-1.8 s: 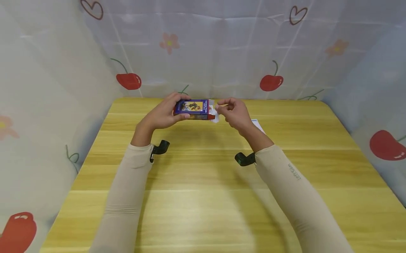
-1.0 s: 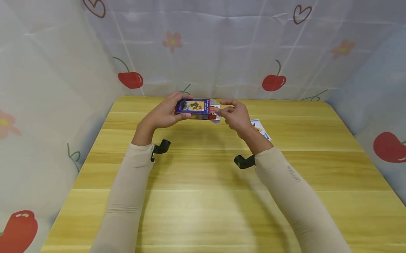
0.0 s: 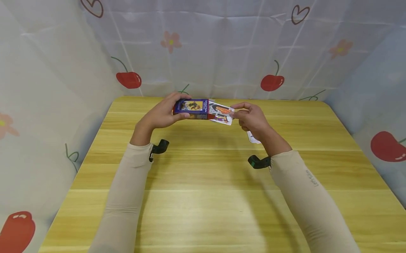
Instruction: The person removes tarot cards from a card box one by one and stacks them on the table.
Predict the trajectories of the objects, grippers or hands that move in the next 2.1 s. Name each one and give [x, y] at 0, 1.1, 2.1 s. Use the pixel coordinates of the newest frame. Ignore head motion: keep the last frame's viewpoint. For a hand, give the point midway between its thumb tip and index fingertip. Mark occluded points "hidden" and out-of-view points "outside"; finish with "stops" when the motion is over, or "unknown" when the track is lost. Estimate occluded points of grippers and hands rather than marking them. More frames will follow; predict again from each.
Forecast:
tarot card with orange and dark picture: [220, 113] [255, 122] [256, 129]
right hand: [233, 110] [266, 129] [267, 135]

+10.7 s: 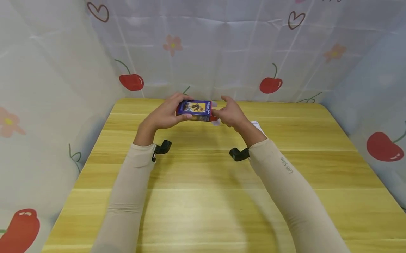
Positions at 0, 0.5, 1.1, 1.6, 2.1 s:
tarot card with blue-gray picture: hidden [218, 112] [221, 112] [227, 110] [241, 110]
right hand: [218, 102] [229, 101] [231, 109] [243, 112] [253, 118]

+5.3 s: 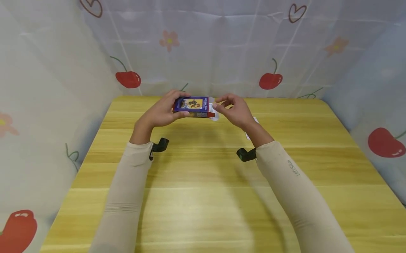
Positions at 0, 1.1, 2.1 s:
tarot card with black and yellow picture: hidden [218, 109] [240, 106]

